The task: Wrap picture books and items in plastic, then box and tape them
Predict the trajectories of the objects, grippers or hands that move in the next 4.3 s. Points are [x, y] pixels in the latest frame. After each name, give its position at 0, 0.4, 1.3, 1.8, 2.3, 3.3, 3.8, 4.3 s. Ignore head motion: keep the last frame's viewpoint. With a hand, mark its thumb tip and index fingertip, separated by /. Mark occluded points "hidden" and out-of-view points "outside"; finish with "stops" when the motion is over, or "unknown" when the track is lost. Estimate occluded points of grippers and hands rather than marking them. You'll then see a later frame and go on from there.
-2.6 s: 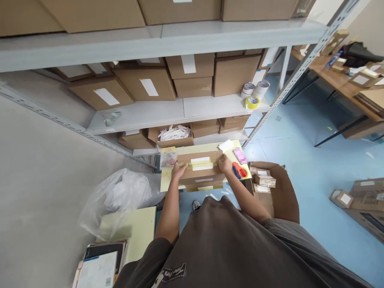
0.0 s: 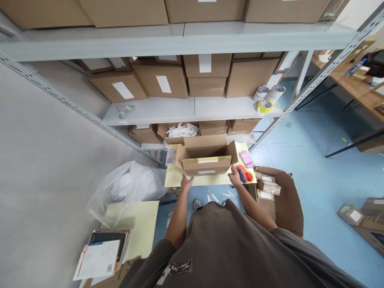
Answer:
plastic-wrapped picture book bundle: [172, 154] [172, 154] [172, 154] [172, 154] [172, 154] [176, 155] [165, 154] [148, 143]
left hand: [194, 177]/[191, 175] [191, 159]/[190, 156] [198, 173]/[193, 172] [198, 170]/[193, 171] [198, 175]/[193, 164] [170, 160]/[170, 158] [158, 159]/[157, 157] [136, 153]/[135, 147]
right hand: [230, 173]/[232, 162] [228, 157]/[228, 147] [215, 162]/[218, 146] [217, 156]/[217, 145] [193, 155]/[193, 144] unknown

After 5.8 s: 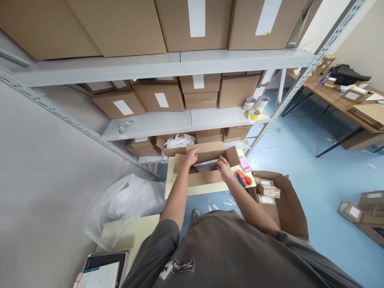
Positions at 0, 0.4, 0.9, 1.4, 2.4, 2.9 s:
left hand: [197, 156]/[199, 148] [179, 166]/[176, 160] [186, 184]/[193, 172] [190, 178]/[191, 171] [186, 146]/[187, 146] [188, 163]/[185, 158]
right hand: [216, 162]/[217, 156] [210, 159]/[212, 152] [227, 159]/[231, 151] [233, 162]/[232, 158] [222, 163]/[226, 161] [218, 164]/[224, 163]

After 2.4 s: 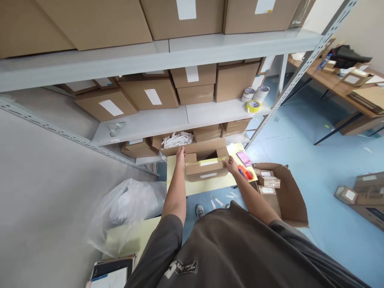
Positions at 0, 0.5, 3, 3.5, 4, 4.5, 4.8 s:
brown cardboard box with white labels: [206, 161] [204, 166] [195, 165] [200, 168] stops
blue and orange tape dispenser: [245, 173] [245, 173] [244, 161] [201, 161] [200, 163] [199, 163] [207, 160]
left hand: [185, 146]/[185, 145] [188, 163]/[184, 157] [180, 162]/[174, 162] [182, 163]/[176, 162] [188, 160]/[191, 161] [186, 161]/[189, 161] [177, 162]/[181, 161]
right hand: [223, 160]/[227, 157] [219, 162]/[225, 159] [244, 168]/[245, 166] [200, 162]/[207, 163] [200, 164]/[209, 164] [198, 165]/[207, 164] [206, 162]/[215, 159]

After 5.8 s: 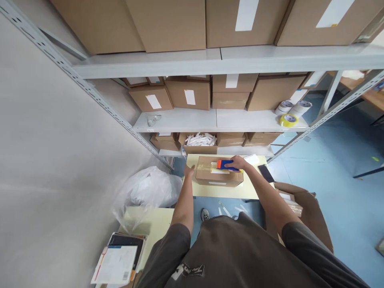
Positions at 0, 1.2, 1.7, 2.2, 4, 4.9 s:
brown cardboard box with white labels: hidden [218, 168] [211, 164] [212, 171] [216, 174] [228, 175]
blue and orange tape dispenser: [227, 165] [260, 167] [218, 155] [210, 161] [209, 167] [270, 177]
right hand: [224, 167]/[232, 166] [257, 167]/[267, 169] [216, 156]/[226, 157] [205, 163]/[214, 160] [204, 169]/[212, 166] [266, 178]/[274, 179]

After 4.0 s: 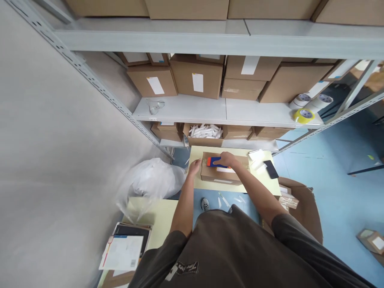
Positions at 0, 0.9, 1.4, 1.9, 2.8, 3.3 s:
brown cardboard box with white labels: [224, 170] [237, 171] [224, 164] [226, 164] [229, 164] [230, 164]
blue and orange tape dispenser: [218, 162] [280, 175] [253, 161] [215, 159] [278, 159] [253, 174]
left hand: [201, 158]/[202, 162] [213, 161]/[213, 163] [198, 160]/[201, 164] unknown
right hand: [212, 164]/[220, 161] [276, 175]/[283, 177] [251, 160]/[261, 162] [210, 161]/[219, 158] [272, 160]/[281, 160] [251, 173]/[253, 174]

